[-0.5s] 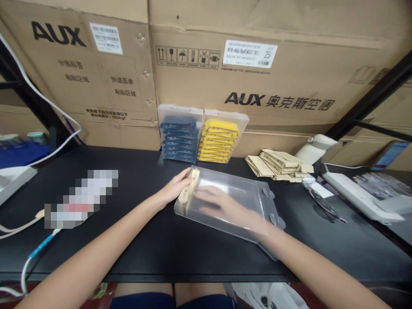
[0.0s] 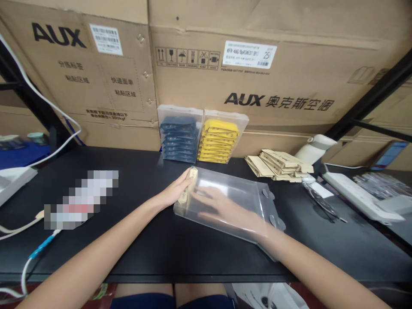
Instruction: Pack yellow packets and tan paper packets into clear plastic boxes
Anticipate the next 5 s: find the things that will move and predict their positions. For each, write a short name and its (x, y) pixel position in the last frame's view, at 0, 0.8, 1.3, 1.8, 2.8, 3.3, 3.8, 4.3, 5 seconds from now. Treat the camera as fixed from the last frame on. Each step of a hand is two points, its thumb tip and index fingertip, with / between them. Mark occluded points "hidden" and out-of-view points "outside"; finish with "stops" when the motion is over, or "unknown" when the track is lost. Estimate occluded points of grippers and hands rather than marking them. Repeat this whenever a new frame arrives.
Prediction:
clear plastic box: (225, 205) (224, 206) (223, 207) (224, 207) (201, 188) (202, 191) (202, 190) (202, 190) (203, 186)
tan paper packet: (183, 193) (181, 193) (181, 193) (182, 194) (165, 183) (166, 185) (166, 183) stops
tan paper packet: (191, 185) (189, 186) (189, 186) (190, 185) (172, 176) (173, 178) (173, 177) stops
tan paper packet: (259, 165) (259, 165) (259, 165) (259, 165) (259, 163) (257, 164) (255, 162) (259, 159) (256, 156)
left hand: (193, 176)/(192, 166) (192, 178)/(193, 168) (192, 177)/(194, 168) (197, 182)/(195, 168) (178, 170)/(178, 161) stops
right hand: (202, 216)/(191, 194) (195, 217)/(180, 217) (192, 218)/(178, 208) (203, 216)/(183, 214) (255, 170)/(255, 163) (258, 170)/(257, 167) (255, 169)/(256, 169) (257, 165)/(258, 161) (264, 158)/(258, 156)

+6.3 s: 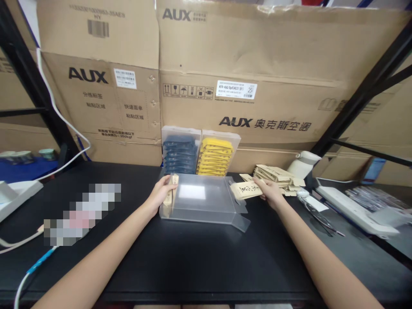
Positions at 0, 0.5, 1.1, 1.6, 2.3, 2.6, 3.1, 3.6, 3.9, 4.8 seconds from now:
clear plastic box: (201, 199) (205, 204) (222, 216) stops
tan paper packet: (167, 197) (169, 199) (181, 207) stops
tan paper packet: (173, 190) (175, 192) (187, 196) stops
tan paper packet: (247, 190) (225, 197) (200, 211) (200, 210) (200, 209) (202, 211) (200, 209) (194, 206) stops
left hand: (177, 184)/(176, 176) (180, 186)/(178, 178) (192, 194)/(189, 183) (192, 194)/(189, 183) (193, 194)/(191, 184) stops
right hand: (250, 178)/(258, 188) (241, 192)/(236, 189) (214, 199)/(212, 205) (209, 202)/(207, 202) (215, 200)/(213, 193) (218, 200)/(219, 200) (217, 199)/(217, 199) (215, 201)/(204, 196) (213, 203)/(200, 197) (204, 221)/(195, 201)

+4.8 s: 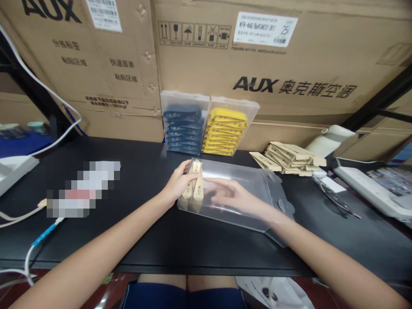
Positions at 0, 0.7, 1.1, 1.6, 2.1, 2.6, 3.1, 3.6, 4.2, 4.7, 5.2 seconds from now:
clear plastic box: (229, 195) (229, 196) (230, 195) (221, 189) (210, 180) (210, 179) (210, 179) (210, 178) (219, 186) (230, 198) (231, 201)
tan paper packet: (188, 187) (188, 188) (188, 188) (182, 183) (173, 176) (172, 176) (173, 176) (174, 175) (179, 181) (185, 187) (186, 189)
tan paper packet: (194, 174) (194, 175) (194, 175) (188, 171) (178, 166) (178, 167) (178, 166) (178, 166) (185, 170) (193, 174) (193, 176)
tan paper packet: (199, 185) (197, 187) (198, 187) (192, 182) (182, 175) (182, 176) (182, 175) (183, 175) (189, 180) (195, 187) (196, 189)
tan paper packet: (263, 160) (263, 160) (263, 160) (263, 160) (263, 160) (260, 163) (265, 157) (273, 171) (248, 186) (223, 191) (216, 192)
left hand: (201, 172)/(199, 161) (200, 172)/(196, 160) (199, 172)/(196, 160) (195, 169)/(194, 159) (186, 162)/(185, 156) (184, 162)/(179, 153) (184, 163)/(176, 151) (184, 163)/(177, 153) (192, 167)/(187, 157) (198, 173)/(196, 160) (198, 173)/(196, 160)
right hand: (212, 200)/(202, 179) (214, 202)/(201, 179) (213, 200)/(200, 180) (226, 180)/(216, 169) (262, 159)/(262, 156) (256, 169)/(259, 160) (273, 148)/(256, 150) (272, 171)/(269, 170) (255, 191)/(242, 181) (230, 194)/(224, 185) (224, 188)/(219, 181)

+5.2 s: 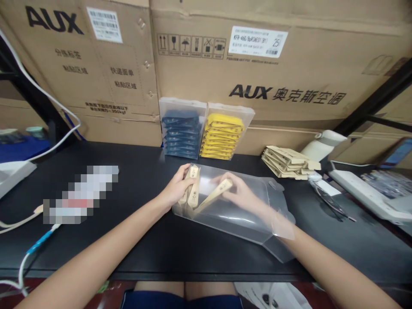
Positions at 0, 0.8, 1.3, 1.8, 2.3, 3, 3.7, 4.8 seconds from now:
clear plastic box: (229, 204) (227, 203) (228, 203) (229, 204) (227, 203) (226, 202) (226, 203) (202, 182)
tan paper packet: (183, 193) (183, 192) (183, 193) (183, 194) (183, 193) (183, 192) (183, 193) (164, 179)
tan paper packet: (191, 180) (192, 179) (192, 180) (192, 180) (191, 180) (191, 180) (190, 180) (171, 169)
tan paper packet: (194, 193) (194, 192) (194, 193) (194, 193) (193, 192) (193, 193) (193, 194) (175, 178)
tan paper packet: (212, 197) (210, 191) (209, 192) (208, 194) (206, 192) (200, 184) (200, 185) (180, 170)
left hand: (196, 177)/(194, 164) (197, 177)/(196, 164) (197, 178)/(195, 164) (197, 177)/(195, 165) (196, 177)/(194, 165) (197, 178)/(194, 165) (196, 177)/(194, 166) (182, 167)/(172, 156)
right hand: (222, 192)/(217, 185) (215, 193)/(212, 176) (213, 195)/(212, 177) (219, 191)/(213, 176) (216, 189)/(220, 191) (217, 201)/(204, 189) (214, 205)/(200, 186) (256, 162)/(254, 160)

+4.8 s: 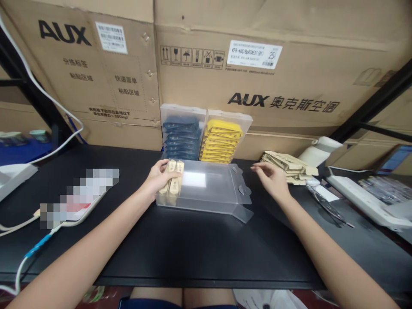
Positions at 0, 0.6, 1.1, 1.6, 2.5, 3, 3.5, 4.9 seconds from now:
tan paper packet: (283, 160) (283, 160) (269, 159) (270, 168) (265, 166) (264, 165) hidden (228, 176)
right hand: (255, 167)/(253, 166) (281, 166)/(283, 162) (285, 159)/(281, 162) (287, 156)/(290, 170) (281, 157)/(277, 160) (280, 158)/(275, 160) unknown

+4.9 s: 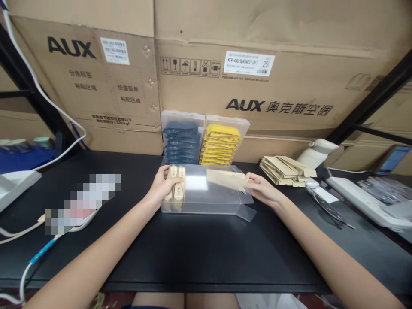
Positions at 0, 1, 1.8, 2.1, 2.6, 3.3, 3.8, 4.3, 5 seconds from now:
clear plastic box: (205, 191) (219, 200) (220, 201) (220, 201) (211, 193) (206, 191) stops
tan paper packet: (169, 189) (180, 197) (179, 198) (179, 198) (173, 193) stops
tan paper packet: (173, 179) (185, 185) (185, 185) (185, 185) (177, 182) stops
tan paper packet: (178, 189) (191, 198) (190, 200) (190, 200) (183, 194) stops
tan paper packet: (182, 179) (194, 186) (194, 186) (195, 186) (187, 182) stops
tan paper packet: (227, 179) (201, 196) (200, 198) (200, 198) (192, 193) stops
left hand: (183, 177)/(173, 165) (195, 185)/(186, 172) (202, 190)/(184, 170) (202, 190)/(185, 170) (193, 182)/(176, 166) stops
right hand: (243, 184)/(246, 182) (221, 217)/(204, 198) (215, 211)/(200, 197) (214, 209)/(200, 197) (237, 183)/(231, 180) (270, 174)/(272, 168) (278, 172)/(272, 168) (276, 170)/(277, 165) (274, 170)/(274, 169)

